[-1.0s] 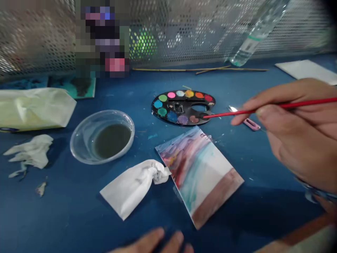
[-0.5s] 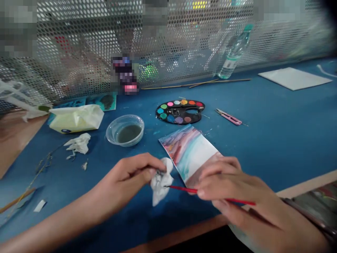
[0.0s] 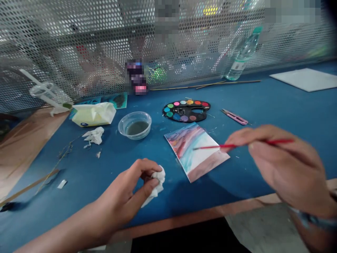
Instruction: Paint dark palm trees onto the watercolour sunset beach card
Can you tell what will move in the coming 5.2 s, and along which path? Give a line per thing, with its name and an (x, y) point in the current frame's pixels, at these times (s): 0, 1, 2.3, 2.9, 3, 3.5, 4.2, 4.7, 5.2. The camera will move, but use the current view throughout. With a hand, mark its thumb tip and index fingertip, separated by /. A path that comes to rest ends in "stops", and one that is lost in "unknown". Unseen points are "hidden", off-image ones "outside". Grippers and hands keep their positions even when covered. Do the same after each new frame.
red paintbrush: (204, 129) (201, 92) (198, 139) (208, 129) (204, 135) (203, 130) (210, 127) (194, 139) (195, 143)
crumpled white tissue: (154, 185) (154, 174) (156, 183) (155, 181) (154, 181) (156, 179) (155, 178) (156, 175) (156, 172)
left hand: (153, 177)/(158, 172) (161, 176)/(171, 175) (164, 172)/(173, 175) (163, 169)/(173, 173) stops

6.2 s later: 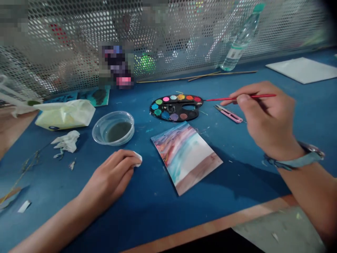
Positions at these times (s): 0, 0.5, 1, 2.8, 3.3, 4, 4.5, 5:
red paintbrush: (239, 98) (229, 126) (205, 132) (114, 114) (262, 70) (229, 77) (207, 96) (205, 87)
crumpled white tissue: (135, 159) (100, 164) (100, 164) (96, 146) (73, 132) (77, 132) stops
watercolour sunset beach card: (186, 155) (186, 155) (176, 154) (179, 155) stops
left hand: (133, 168)/(142, 166) (127, 203)/(138, 194) (162, 186)/(155, 165) (89, 136)/(91, 135) (73, 121)/(69, 121) (163, 201)/(169, 189) unknown
right hand: (238, 98)/(227, 101) (232, 120)/(223, 124) (214, 128)/(205, 131) (116, 98)/(116, 108) (251, 73)/(254, 71) (224, 67)/(219, 81) (199, 95)/(199, 104) (193, 87)/(195, 99)

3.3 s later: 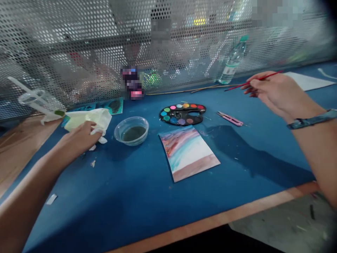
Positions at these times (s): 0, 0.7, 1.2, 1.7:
red paintbrush: (254, 81) (227, 86) (210, 102) (209, 95)
left hand: (99, 124)/(95, 125) (179, 190)/(183, 181) unknown
right hand: (246, 84)/(248, 82) (223, 79)/(220, 90) (204, 101)/(204, 109) (199, 94)/(200, 104)

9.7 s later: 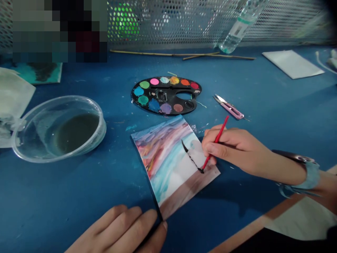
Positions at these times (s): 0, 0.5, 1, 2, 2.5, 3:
red paintbrush: (215, 144) (214, 91) (269, 115) (181, 105) (200, 104) (213, 105)
right hand: (203, 146)/(213, 162) (195, 96)/(196, 114) (244, 120)/(234, 128) (171, 107)/(176, 118) (190, 104)/(192, 115) (206, 101)/(203, 116)

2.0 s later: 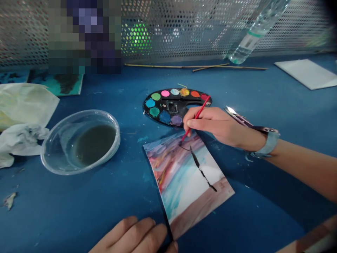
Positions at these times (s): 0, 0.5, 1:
red paintbrush: (195, 120) (215, 121) (228, 122)
right hand: (185, 122)/(188, 132) (204, 120)/(206, 131) (221, 118)/(217, 132)

